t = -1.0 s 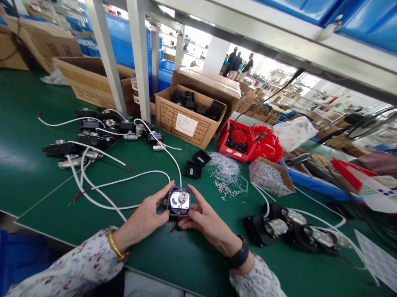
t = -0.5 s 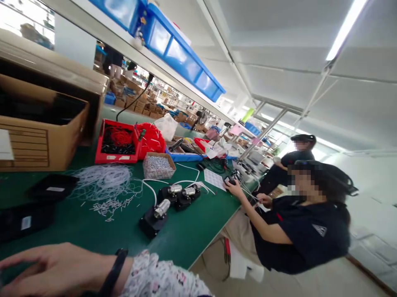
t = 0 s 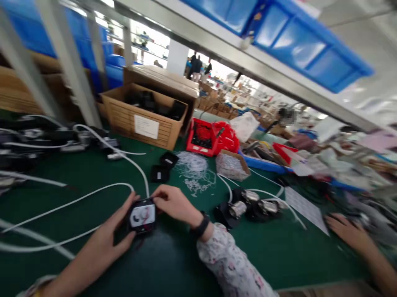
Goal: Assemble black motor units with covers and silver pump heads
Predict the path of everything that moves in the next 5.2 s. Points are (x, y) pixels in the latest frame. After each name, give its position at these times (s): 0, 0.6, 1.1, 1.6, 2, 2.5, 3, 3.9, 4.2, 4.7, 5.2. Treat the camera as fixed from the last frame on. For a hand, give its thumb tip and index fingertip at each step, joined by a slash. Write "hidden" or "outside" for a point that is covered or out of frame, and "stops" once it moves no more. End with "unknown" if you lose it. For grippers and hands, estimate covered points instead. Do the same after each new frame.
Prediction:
black motor unit with silver pump head and white cable: (142, 217) (136, 223) (133, 219) (130, 215) (134, 218) (135, 219) (136, 217) (138, 218) (138, 217) stops
thin translucent gasket ring: hidden hidden hidden hidden (135, 217) (137, 218) (138, 217) (139, 218) (139, 216) (163, 265) (182, 208)
left hand: (128, 230)/(129, 197) (130, 243)/(134, 200) unknown
right hand: (153, 203)/(149, 202) (135, 200)/(138, 202) unknown

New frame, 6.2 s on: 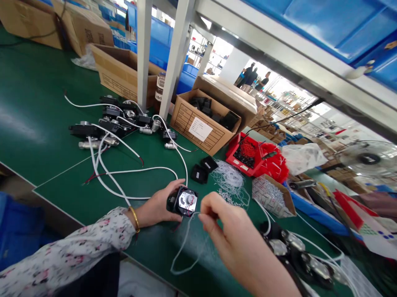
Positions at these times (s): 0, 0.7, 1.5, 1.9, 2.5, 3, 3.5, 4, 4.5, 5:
thin translucent gasket ring: (189, 245) (191, 204) (186, 205) (187, 206) (186, 207) (187, 207) (189, 203) (189, 202) (189, 201) hidden
left hand: (183, 221)/(185, 182) (180, 224)/(186, 187) (180, 220)/(180, 193) (178, 221)/(179, 195) (178, 220)/(184, 192) (177, 220)/(183, 192) (188, 187)/(186, 190) (185, 192)/(188, 187) (180, 209)/(188, 187) (180, 209)/(186, 187)
right hand: (203, 212)/(207, 222) (201, 193)/(201, 196) (187, 189)/(185, 192) (185, 189)/(186, 192) (196, 196)/(192, 197) (196, 196)/(191, 203) (200, 203)/(198, 196) (199, 209)/(201, 193) (192, 218)/(199, 192) (205, 183)/(203, 181)

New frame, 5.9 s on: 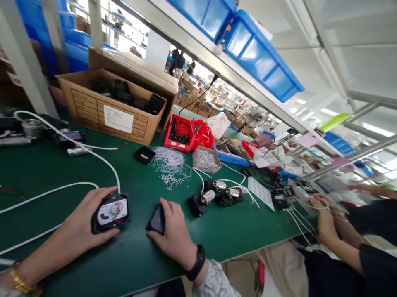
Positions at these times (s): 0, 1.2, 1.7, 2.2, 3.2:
black motor unit with silver pump head and white cable: (112, 213) (89, 233) (74, 249) (81, 235) (87, 244)
black plastic cover: (157, 220) (89, 225) (79, 256) (85, 240) (91, 265)
left hand: (116, 220)/(117, 188) (89, 235)/(98, 207) (74, 273)/(71, 237) (77, 250)/(77, 225) (66, 264)/(72, 227)
right hand: (151, 236)/(162, 200) (80, 262)/(96, 227) (66, 279)/(84, 235) (75, 264)/(91, 228) (109, 253)/(89, 241)

